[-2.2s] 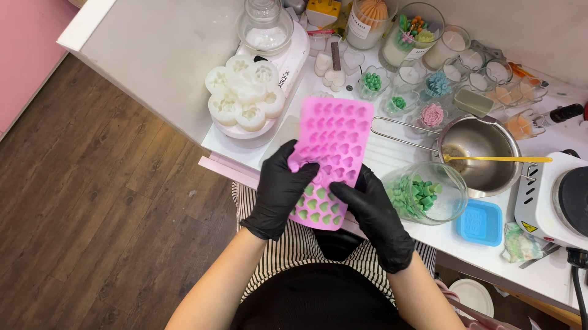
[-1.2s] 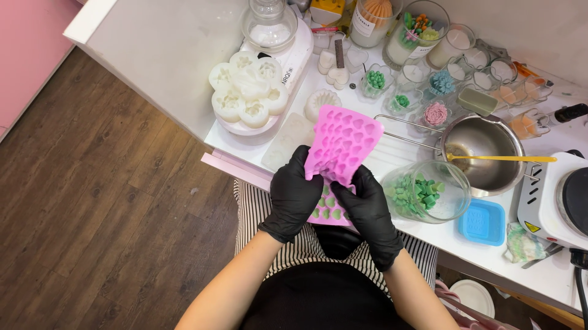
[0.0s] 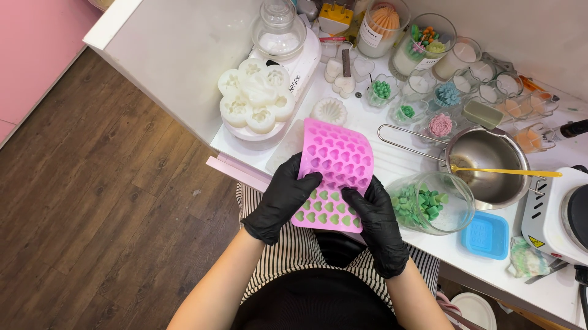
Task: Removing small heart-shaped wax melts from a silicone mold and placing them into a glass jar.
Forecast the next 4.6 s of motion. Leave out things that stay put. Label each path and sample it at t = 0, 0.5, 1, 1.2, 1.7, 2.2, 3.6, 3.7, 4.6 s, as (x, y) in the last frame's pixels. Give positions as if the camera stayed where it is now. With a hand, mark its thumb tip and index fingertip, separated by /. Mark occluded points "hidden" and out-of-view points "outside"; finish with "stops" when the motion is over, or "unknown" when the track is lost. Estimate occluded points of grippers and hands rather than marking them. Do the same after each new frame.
pink silicone heart mold: (334, 174) (333, 172) (331, 173) (333, 175) (336, 168) (340, 168) (347, 155) stops
green wax hearts: hidden hidden hidden hidden hidden hidden (333, 187) (334, 188) (345, 189)
left hand: (320, 179)/(322, 159) (316, 173)/(316, 157) (314, 170)/(317, 158) (316, 168)/(314, 159) (312, 181)/(319, 161) (317, 171)/(316, 154) (327, 177)/(327, 178) (327, 177)/(328, 176) (320, 178)/(316, 177)
right hand: (346, 193)/(347, 174) (347, 192)/(349, 174) (346, 195)/(346, 175) (346, 197)/(347, 177) (350, 191)/(350, 173) (350, 189)/(353, 169) (326, 201)/(335, 170) (328, 199)/(338, 172) (337, 194)/(334, 177)

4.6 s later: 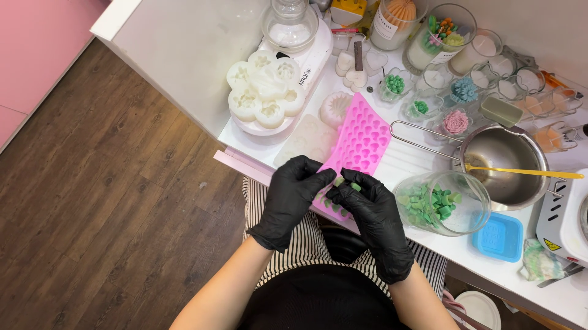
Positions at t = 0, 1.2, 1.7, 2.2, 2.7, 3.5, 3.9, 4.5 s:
pink silicone heart mold: (356, 154) (361, 148) (351, 149) (355, 147) (341, 144) (342, 153) (342, 155) (344, 148)
green wax hearts: (355, 186) (362, 189) (462, 198) hidden hidden hidden hidden hidden
green wax heart: hidden hidden hidden (355, 185) (367, 197) (364, 194) hidden hidden
left hand: (330, 174)/(326, 174) (340, 170)/(329, 169) (335, 180)/(317, 158) (348, 176)/(344, 165) (329, 166)/(324, 148) (326, 175)/(330, 179) (317, 174)/(322, 174) (329, 171)/(333, 154)
right hand: (346, 191)/(344, 174) (352, 194)/(349, 176) (443, 201)/(460, 171) (356, 200)/(361, 172) (359, 198)/(360, 177) (350, 200)/(350, 187) (452, 198)/(466, 170) (407, 205)/(411, 196)

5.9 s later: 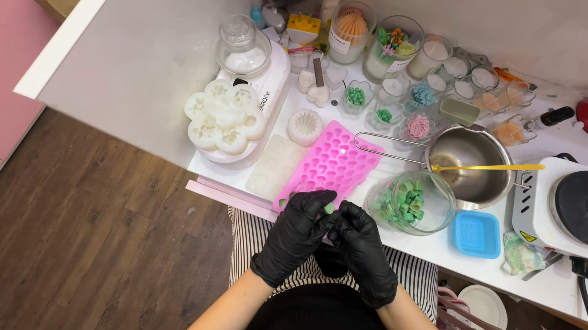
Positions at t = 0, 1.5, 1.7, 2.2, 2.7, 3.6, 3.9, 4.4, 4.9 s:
pink silicone heart mold: (331, 171) (332, 191) (334, 193) (330, 199) (331, 198) (325, 200) (331, 203) (330, 203) (326, 200)
left hand: (332, 222)/(332, 197) (303, 216)/(292, 209) (310, 224)/(299, 206) (304, 224)/(307, 208) (306, 215)/(303, 208) (298, 221)/(298, 210) (304, 223)/(303, 211) (305, 221)/(292, 203) (308, 218)/(300, 203)
right hand: (339, 225)/(337, 212) (342, 228)/(344, 223) (341, 221)/(348, 217) (349, 230)/(364, 231) (349, 240)/(338, 223) (346, 245)/(333, 223) (346, 255)/(320, 230) (351, 245)/(351, 225) (348, 251)/(342, 233)

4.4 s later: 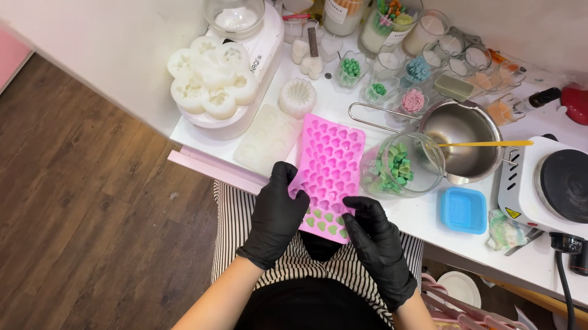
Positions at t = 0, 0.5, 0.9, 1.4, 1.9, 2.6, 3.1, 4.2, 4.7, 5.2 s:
green wax heart: hidden hidden hidden hidden hidden (300, 206) (326, 203) hidden hidden hidden
left hand: (303, 191)/(291, 173) (308, 189)/(300, 173) (285, 194)/(282, 170) (287, 207)/(289, 201) (299, 200)/(300, 202) (289, 200)/(291, 204) (297, 197)/(300, 196) (312, 196)/(309, 199) (325, 211)/(315, 186) (324, 197)/(323, 180)
right hand: (347, 219)/(348, 199) (344, 225)/(339, 208) (338, 228)/(340, 206) (318, 226)/(315, 198) (305, 217)/(308, 194) (298, 216)/(303, 194) (318, 218)/(323, 192) (343, 220)/(344, 195) (353, 232)/(354, 197) (342, 216)/(346, 188)

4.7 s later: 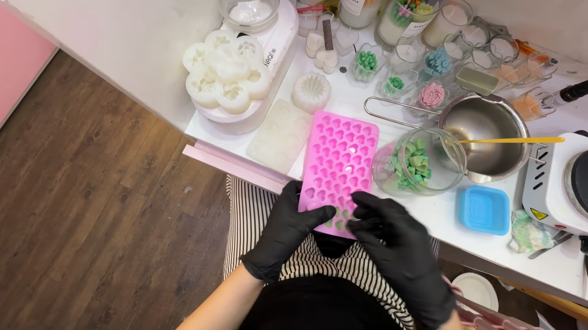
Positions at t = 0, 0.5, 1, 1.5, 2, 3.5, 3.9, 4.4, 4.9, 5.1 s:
pink silicone heart mold: (339, 172) (338, 167) (337, 169) (332, 167) (333, 166) (339, 164) (339, 140) (345, 161) stops
green wax heart: hidden hidden hidden hidden hidden (333, 198) (400, 164) hidden hidden hidden
left hand: (330, 210)/(320, 185) (328, 196)/(328, 179) (336, 209)/(336, 192) (326, 200)/(326, 180) (348, 220)/(342, 192) (346, 207)/(342, 187) (400, 177)/(401, 153) (367, 217)/(373, 199) (369, 232)/(374, 207) (370, 229)/(375, 200)
right hand: (358, 231)/(360, 196) (347, 216)/(351, 186) (410, 181)/(451, 129) (361, 219)/(356, 206) (354, 224)/(348, 212) (354, 207)/(344, 186) (361, 212)/(362, 195) (374, 219)/(374, 206) (374, 227)/(370, 220) (377, 228)/(374, 213)

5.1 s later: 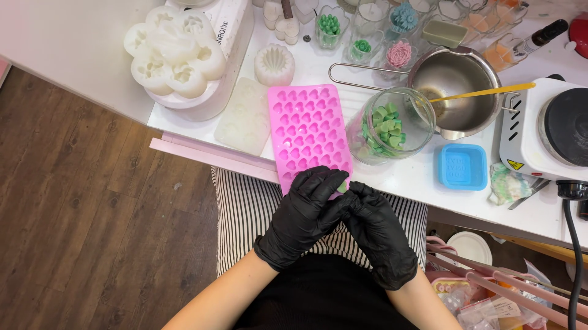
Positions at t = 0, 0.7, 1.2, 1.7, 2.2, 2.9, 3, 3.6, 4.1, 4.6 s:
pink silicone heart mold: (310, 139) (295, 126) (304, 143) (297, 141) stops
green wax hearts: hidden hidden (286, 200) (281, 198) (287, 200) (300, 190) (309, 185) (328, 199) (339, 197) (336, 195)
left hand: (344, 205)/(344, 175) (392, 135)/(383, 102) (275, 204)/(281, 202) (272, 198)/(274, 196) (283, 196)/(285, 196) (284, 200)/(283, 197) (276, 199)/(276, 195) (294, 204)/(289, 203) (283, 201)/(282, 198) (302, 202)/(298, 199)
right hand: (356, 203)/(352, 189) (353, 196)/(342, 181) (351, 202)/(350, 187) (284, 220)/(281, 183) (282, 220)/(280, 185) (290, 201)/(288, 177) (298, 193)/(295, 176) (315, 212)/(313, 189) (330, 199)/(322, 186) (326, 201)/(323, 183)

